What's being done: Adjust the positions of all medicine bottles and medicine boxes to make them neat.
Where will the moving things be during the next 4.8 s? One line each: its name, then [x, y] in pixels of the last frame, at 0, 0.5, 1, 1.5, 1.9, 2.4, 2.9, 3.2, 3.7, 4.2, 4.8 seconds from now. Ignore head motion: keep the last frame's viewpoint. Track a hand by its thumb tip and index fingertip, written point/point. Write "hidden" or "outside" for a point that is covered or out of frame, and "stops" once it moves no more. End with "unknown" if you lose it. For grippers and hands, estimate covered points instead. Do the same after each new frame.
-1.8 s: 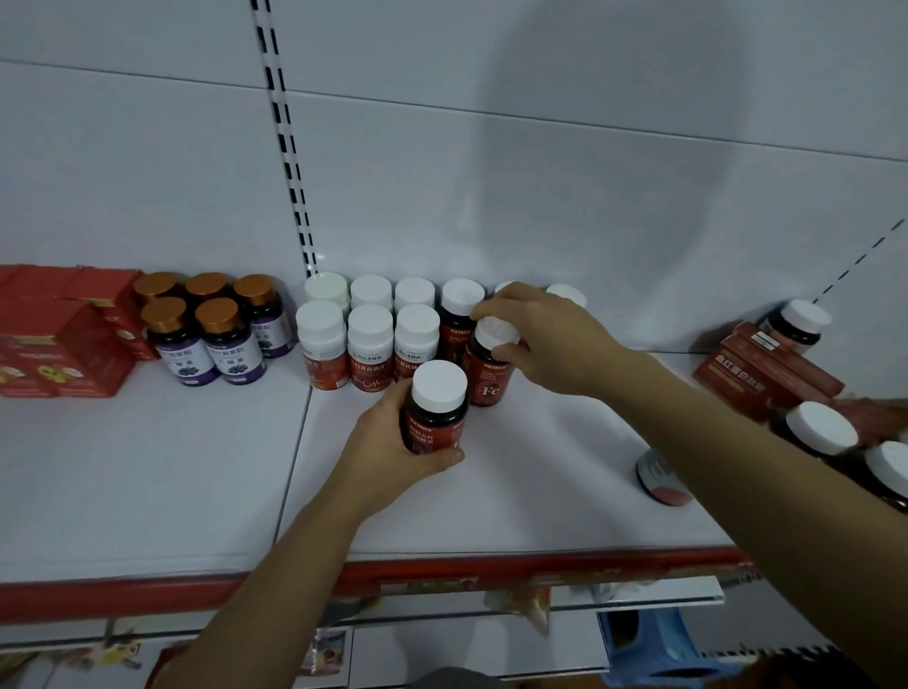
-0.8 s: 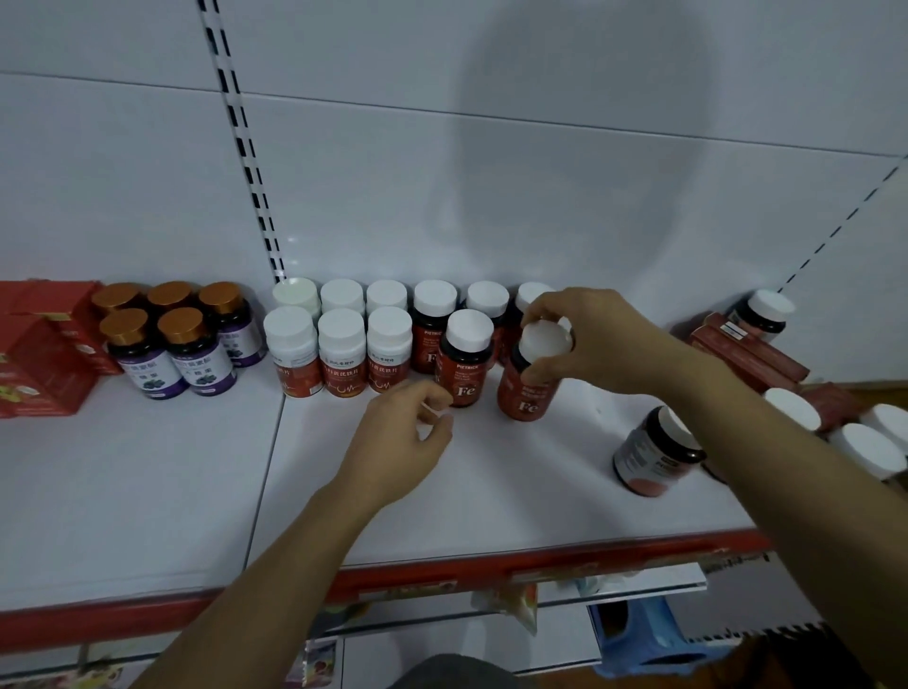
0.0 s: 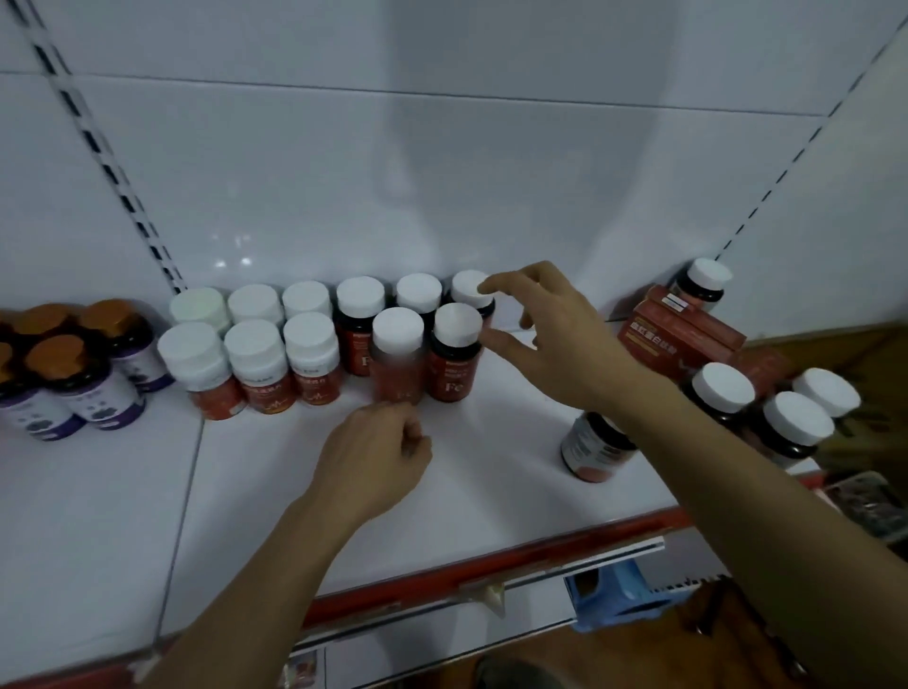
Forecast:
pink-and-white label bottle: [597, 445] [674, 408] [614, 388] [612, 401] [613, 399] [612, 342] [574, 314] [572, 298] stops
pink-and-white label bottle: [714, 399] [724, 408] [678, 337] [527, 316] [519, 307] stops
pink-and-white label bottle: [698, 287] [698, 287] [698, 287] [698, 287] [698, 287] [698, 287] [698, 287] [699, 287] [702, 288] [732, 266] [568, 345]
pink-and-white label bottle: [783, 430] [783, 430] [783, 430] [783, 430] [783, 430] [783, 430] [783, 430] [783, 430] [791, 438] [671, 372] [544, 414]
left hand: [424, 436]/[413, 444] [646, 456]/[619, 388] [590, 413]/[554, 361] [607, 419]/[550, 374] [590, 413]/[549, 372] [569, 419]/[543, 377] [565, 413]/[546, 386] [600, 408]/[580, 379] [830, 448]/[825, 360] [685, 354]/[655, 311] [571, 417]/[524, 368]
right hand: [482, 335]/[482, 287] [715, 421]/[686, 367] [670, 338]/[642, 320] [531, 306]/[500, 278] [594, 383]/[546, 356] [599, 325]/[567, 298] [581, 304]/[550, 276] [615, 289]/[603, 257] [705, 289]/[691, 271] [767, 255]/[760, 221] [584, 332]/[549, 295]

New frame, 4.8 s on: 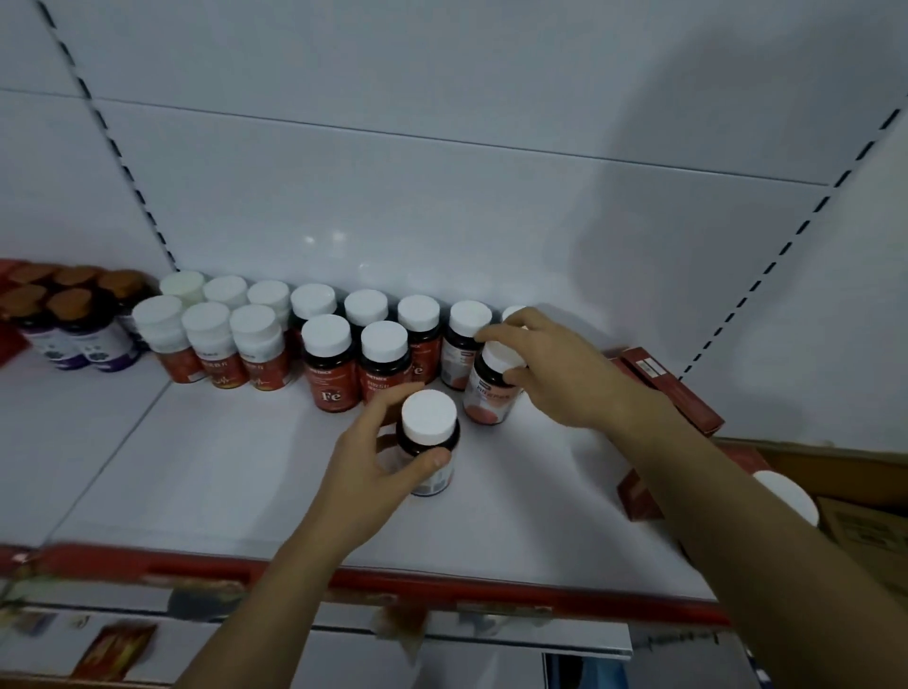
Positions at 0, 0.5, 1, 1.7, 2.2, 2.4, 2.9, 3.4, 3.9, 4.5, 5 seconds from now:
pink-and-white label bottle: [494, 384] [485, 381] [480, 362] [492, 376] stops
pink-and-white label bottle: [427, 442] [428, 442] [489, 420] [581, 333] [561, 357] [566, 354] [578, 355] stops
pink-and-white label bottle: [777, 504] [777, 504] [777, 504] [777, 504] [777, 504] [777, 504] [762, 525] [707, 449] [556, 379] [546, 385] [546, 385]
red medicine box: [681, 480] [681, 480] [681, 480] [681, 480] [681, 480] [681, 480] [688, 478] [675, 488] [651, 479] [650, 480] [642, 479]
left hand: [448, 451]/[423, 393] [439, 491]/[425, 413] [496, 475]/[469, 392] [504, 411]/[470, 386] [500, 414]/[466, 384] [492, 419]/[450, 394] [681, 509]/[672, 455] [613, 490]/[613, 435] [603, 488]/[598, 449] [599, 484]/[604, 446] [596, 475]/[596, 435]
right hand: [511, 374]/[480, 330] [495, 372]/[479, 331] [507, 405]/[493, 349] [591, 328]/[576, 292] [577, 352]/[556, 316] [571, 348]/[566, 303] [748, 491]/[744, 445] [758, 427]/[743, 385] [561, 371]/[546, 327] [653, 343]/[654, 341] [676, 390]/[678, 358]

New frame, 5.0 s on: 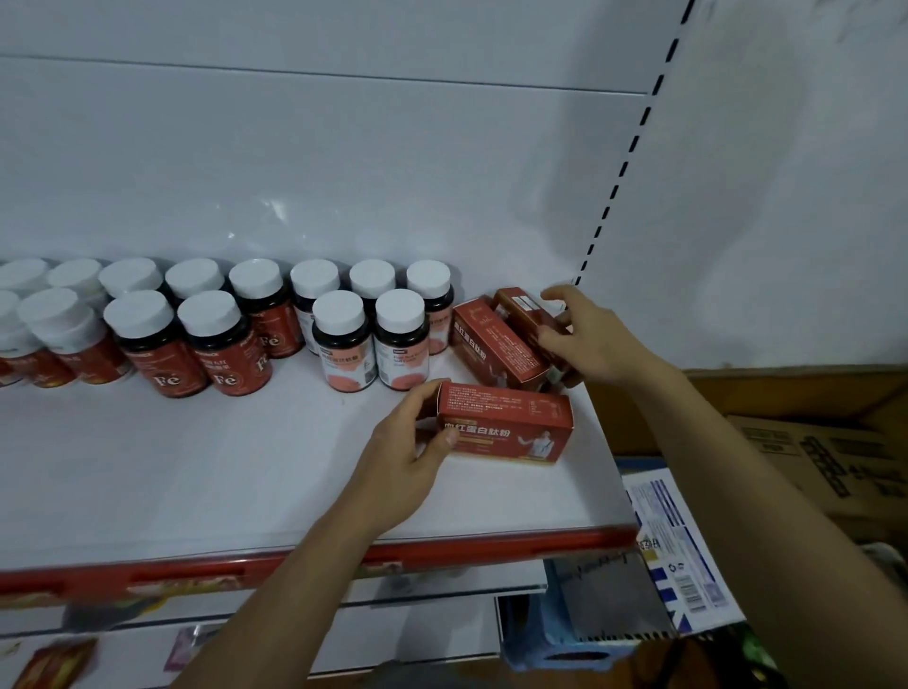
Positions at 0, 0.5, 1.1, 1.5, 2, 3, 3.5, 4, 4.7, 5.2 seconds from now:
red medicine box: [502, 422] [504, 420] [507, 417] [508, 418] [507, 421] [505, 420] [524, 356] [523, 341] [497, 339] [494, 339]
red medicine box: [539, 332] [527, 305] [535, 265] [514, 293] [518, 269] [518, 269] [518, 269] [518, 269] [480, 263] [482, 263]
red medicine box: [497, 345] [497, 345] [497, 345] [497, 345] [483, 349] [521, 319] [523, 285] [523, 285] [487, 281] [488, 282]
left hand: [452, 425]/[452, 384] [451, 424]/[447, 379] [451, 427]/[450, 388] [453, 427]/[449, 389] [453, 427]/[453, 391] [450, 425]/[450, 386] [431, 420]/[443, 397] [446, 431]/[460, 415] stops
right hand: [536, 329]/[542, 296] [544, 329]/[553, 302] [548, 251]/[536, 199] [517, 278]/[530, 243] [495, 359]/[498, 308] [538, 336]/[551, 313] [531, 376]/[545, 333] [508, 370]/[528, 312] [480, 370]/[493, 322] [476, 372]/[495, 325]

